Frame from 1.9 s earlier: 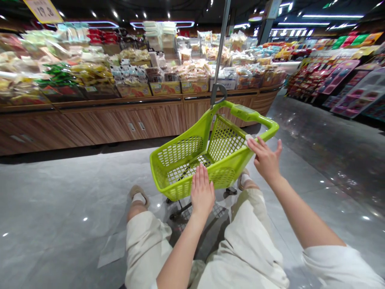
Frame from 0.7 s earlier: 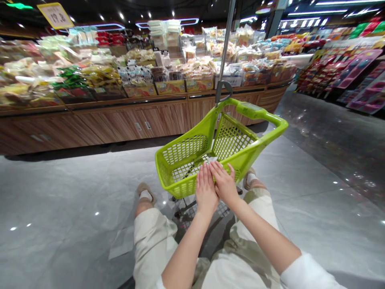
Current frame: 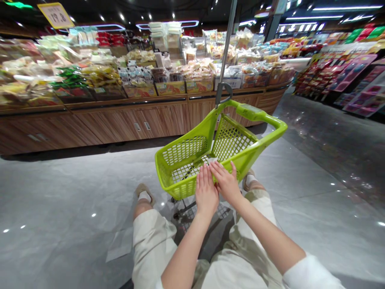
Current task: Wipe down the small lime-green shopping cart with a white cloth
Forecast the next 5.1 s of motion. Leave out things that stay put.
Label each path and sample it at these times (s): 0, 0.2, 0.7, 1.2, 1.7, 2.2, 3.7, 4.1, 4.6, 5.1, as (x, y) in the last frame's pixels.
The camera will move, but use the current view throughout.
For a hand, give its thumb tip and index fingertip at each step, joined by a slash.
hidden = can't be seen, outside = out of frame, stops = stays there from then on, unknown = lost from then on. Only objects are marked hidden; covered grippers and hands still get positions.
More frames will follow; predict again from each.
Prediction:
small white cloth: (212, 161) (243, 147) (212, 161) (221, 157) (252, 141) (237, 149) (253, 140) (219, 159) (214, 161) (242, 146)
right hand: (219, 180)/(207, 167) (251, 163)/(238, 150) (222, 180)/(207, 167) (226, 174)/(215, 160) (255, 160)/(247, 144) (245, 167)/(232, 153) (258, 158)/(248, 144) (232, 176)/(216, 163) (221, 179)/(210, 165) (245, 167)/(236, 150)

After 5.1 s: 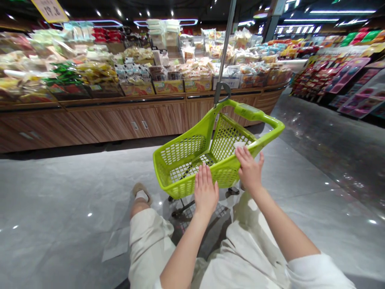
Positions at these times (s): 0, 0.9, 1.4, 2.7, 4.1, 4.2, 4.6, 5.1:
small white cloth: (239, 145) (211, 160) (226, 153) (226, 150) (209, 159) (211, 159) (231, 148) (247, 139)
right hand: (242, 166)/(234, 149) (220, 179)/(206, 166) (230, 171)/(220, 157) (230, 168)/(221, 153) (216, 176)/(204, 163) (221, 175)/(207, 163) (235, 167)/(224, 152) (252, 154)/(243, 142)

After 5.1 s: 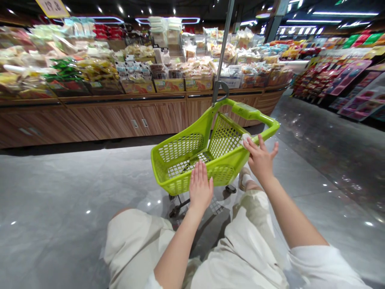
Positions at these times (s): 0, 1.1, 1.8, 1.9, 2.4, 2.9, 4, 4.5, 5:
small white cloth: (246, 139) (209, 158) (213, 155) (232, 146) (207, 157) (229, 147) (238, 143) (207, 158) (226, 149)
right hand: (251, 154)/(243, 142) (219, 174)/(206, 162) (222, 172)/(209, 160) (239, 162)/(228, 149) (213, 176)/(202, 163) (232, 164)/(223, 150) (245, 157)/(234, 147) (213, 175)/(202, 163) (230, 165)/(221, 152)

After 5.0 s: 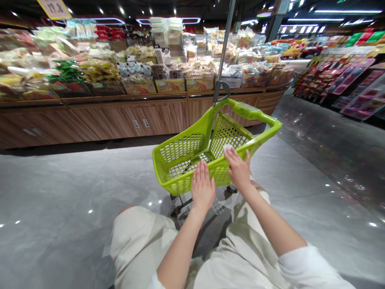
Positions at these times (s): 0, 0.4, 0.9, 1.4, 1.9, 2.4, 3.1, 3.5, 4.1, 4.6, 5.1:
small white cloth: (227, 149) (224, 151) (210, 158) (249, 138) (209, 158) (229, 148) (235, 145) (225, 151) (212, 158) (226, 149) (235, 148)
left hand: (212, 179)/(206, 163) (211, 179)/(205, 163) (210, 180)/(206, 163) (211, 179)/(206, 163) (209, 180)/(205, 163) (213, 179)/(208, 163) (213, 179)/(207, 163) (210, 180)/(206, 164) (209, 181)/(205, 164) (204, 180)/(202, 164) (190, 178)/(186, 163)
right hand: (231, 165)/(222, 151) (233, 167)/(221, 154) (215, 173)/(206, 160) (253, 153)/(246, 140) (216, 176)/(204, 163) (232, 165)/(224, 150) (239, 164)/(230, 148) (236, 168)/(223, 154) (222, 175)/(209, 161) (229, 167)/(220, 152) (246, 164)/(234, 150)

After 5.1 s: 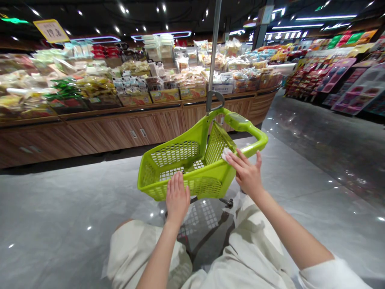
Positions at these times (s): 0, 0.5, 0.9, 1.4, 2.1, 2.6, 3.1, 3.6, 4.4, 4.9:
small white cloth: (227, 153) (242, 147) (232, 150) (234, 149) (262, 136) (262, 135) (263, 135) (263, 134) (242, 148) (242, 149)
left hand: (186, 186)/(181, 172) (228, 175)/(226, 156) (234, 177)/(229, 156) stops
right hand: (239, 168)/(225, 156) (250, 160)/(237, 149) (238, 166)/(227, 155) (242, 164)/(230, 153) (265, 151)/(253, 139) (265, 148)/(254, 138) (266, 148)/(256, 137) (265, 148)/(255, 137) (251, 160)/(238, 151) (251, 161)/(237, 151)

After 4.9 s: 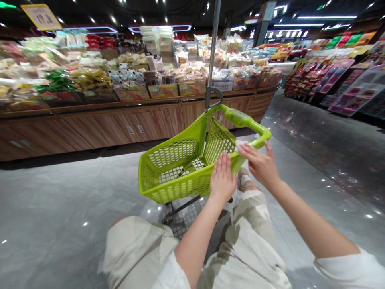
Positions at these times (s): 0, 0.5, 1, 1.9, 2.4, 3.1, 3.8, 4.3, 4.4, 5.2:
small white cloth: (242, 146) (242, 145) (238, 148) (230, 154) (229, 155) (265, 143) (254, 150) (260, 143) (239, 153) (265, 144)
left hand: (235, 174)/(228, 155) (234, 174)/(228, 156) (233, 177)/(227, 158) (233, 181)/(226, 162) stops
right hand: (250, 159)/(237, 149) (251, 158)/(238, 148) (248, 163)/(234, 152) (242, 171)/(229, 159) (238, 175)/(224, 163) (270, 156)/(258, 146) (258, 163)/(247, 149) (263, 159)/(254, 147) (244, 171)/(232, 158) (269, 156)/(258, 148)

